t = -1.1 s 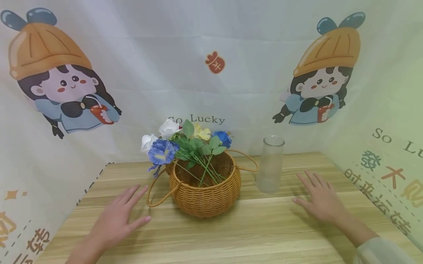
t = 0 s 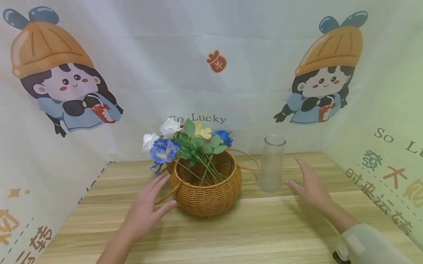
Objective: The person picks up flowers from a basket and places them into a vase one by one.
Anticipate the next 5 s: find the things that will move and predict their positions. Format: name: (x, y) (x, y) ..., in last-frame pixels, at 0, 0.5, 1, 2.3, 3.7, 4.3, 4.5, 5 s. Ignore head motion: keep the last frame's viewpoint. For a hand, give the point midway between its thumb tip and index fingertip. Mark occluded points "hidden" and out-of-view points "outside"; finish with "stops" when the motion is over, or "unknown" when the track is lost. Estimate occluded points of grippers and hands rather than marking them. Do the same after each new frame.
left hand: (171, 183) (179, 177) stops
right hand: (280, 166) (278, 162) (276, 159) (268, 155) (269, 155) (270, 156) (271, 156) (273, 159)

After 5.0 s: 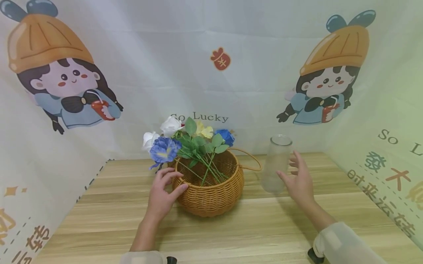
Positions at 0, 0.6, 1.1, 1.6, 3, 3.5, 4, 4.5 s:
right hand: (275, 159) (266, 161) (248, 156) (233, 152) (210, 139) (202, 146) (199, 152) (196, 159)

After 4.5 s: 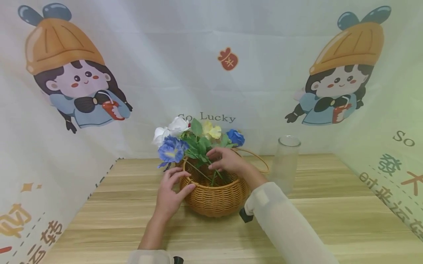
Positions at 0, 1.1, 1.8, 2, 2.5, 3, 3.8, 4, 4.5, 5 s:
white rose with leafy stem: (193, 141) (196, 138) (199, 135) (199, 134) (211, 124) (217, 120) (229, 113) (237, 106) (259, 93) (278, 80)
right hand: (203, 159) (207, 160) (210, 155) (210, 154) (215, 148) (216, 146) (223, 140) (228, 135) (245, 122) (262, 112)

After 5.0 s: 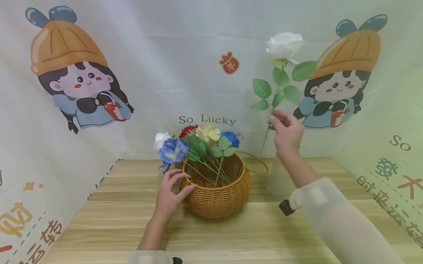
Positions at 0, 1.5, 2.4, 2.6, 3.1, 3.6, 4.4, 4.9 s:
white rose with leafy stem: (278, 84) (305, 88) (293, 104) (290, 107) (284, 129) stops
right hand: (262, 115) (287, 116) (280, 130) (278, 132) (277, 134) (274, 135) (260, 139) (246, 141)

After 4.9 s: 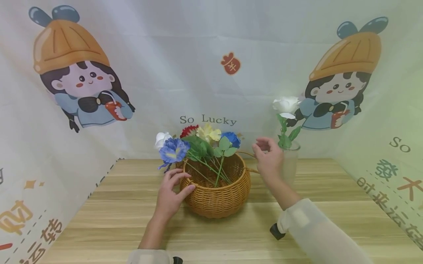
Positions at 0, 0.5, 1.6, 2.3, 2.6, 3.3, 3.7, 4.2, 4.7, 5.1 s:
blue rose with leafy stem: (224, 151) (224, 151) (224, 151) (226, 147) (226, 147) (224, 148) (222, 145) (219, 142) (218, 139) (217, 134)
right hand: (246, 142) (228, 144) (213, 151) (209, 154) (209, 158) (208, 157) (209, 155) (208, 155) (207, 154) (208, 151)

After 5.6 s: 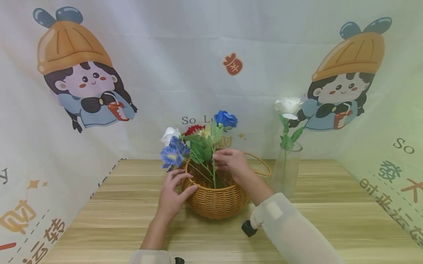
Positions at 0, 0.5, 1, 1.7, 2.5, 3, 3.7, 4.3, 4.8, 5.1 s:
blue rose with leafy stem: (217, 135) (228, 128) (251, 123) (280, 114) (308, 99) (323, 88) (332, 85) (333, 86) (320, 104) (319, 112)
right hand: (209, 153) (217, 146) (235, 140) (256, 129) (280, 118) (294, 111) (300, 107) (302, 108) (295, 121) (295, 128)

